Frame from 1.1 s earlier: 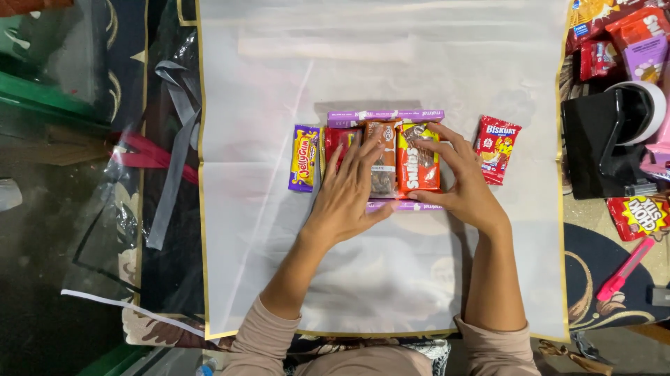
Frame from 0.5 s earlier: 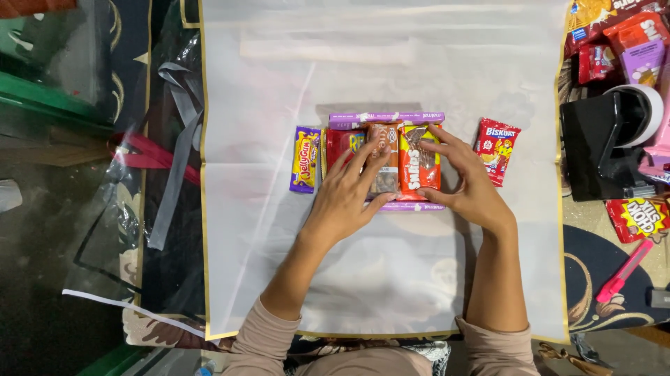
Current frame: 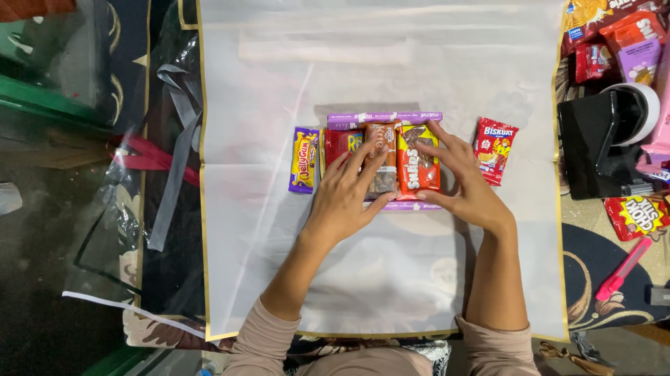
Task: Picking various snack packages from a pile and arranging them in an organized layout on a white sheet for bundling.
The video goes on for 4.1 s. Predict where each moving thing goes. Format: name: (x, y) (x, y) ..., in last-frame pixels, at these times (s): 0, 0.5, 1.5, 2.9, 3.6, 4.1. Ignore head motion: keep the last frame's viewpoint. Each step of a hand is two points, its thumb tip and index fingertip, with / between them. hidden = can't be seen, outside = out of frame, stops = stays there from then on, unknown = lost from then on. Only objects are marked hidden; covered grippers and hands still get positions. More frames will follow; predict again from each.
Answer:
red Biskuat biscuit packet: (493, 150) (492, 151) (342, 157) (340, 166) (329, 167) (329, 167)
left hand: (396, 195)/(388, 148) (331, 147)/(336, 131) (346, 161)/(347, 129) (353, 173)/(354, 143) (316, 150)/(313, 136) (307, 153)/(292, 152)
right hand: (415, 193)/(416, 142) (477, 156)/(520, 132) (385, 189)/(384, 174) (382, 198)/(387, 174) (399, 178)/(399, 170) (402, 173)/(400, 170)

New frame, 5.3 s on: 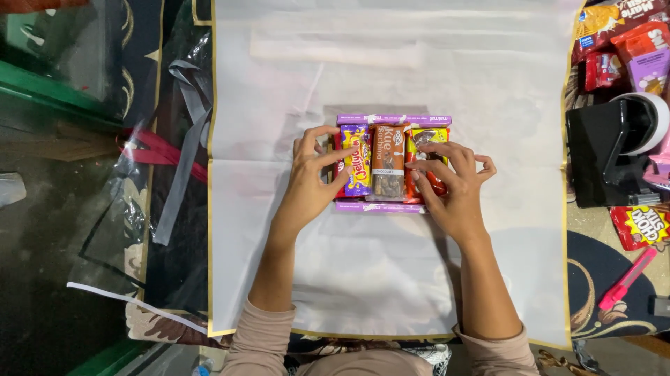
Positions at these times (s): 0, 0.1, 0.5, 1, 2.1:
left hand: (348, 168)/(358, 148) (352, 171)/(359, 148) (364, 182)/(362, 147) (367, 184)/(364, 146) (360, 174)/(343, 137)
right hand: (413, 170)/(412, 169) (417, 169)/(415, 163) (429, 163)/(453, 138) (424, 164)/(451, 137) (411, 175)/(428, 143)

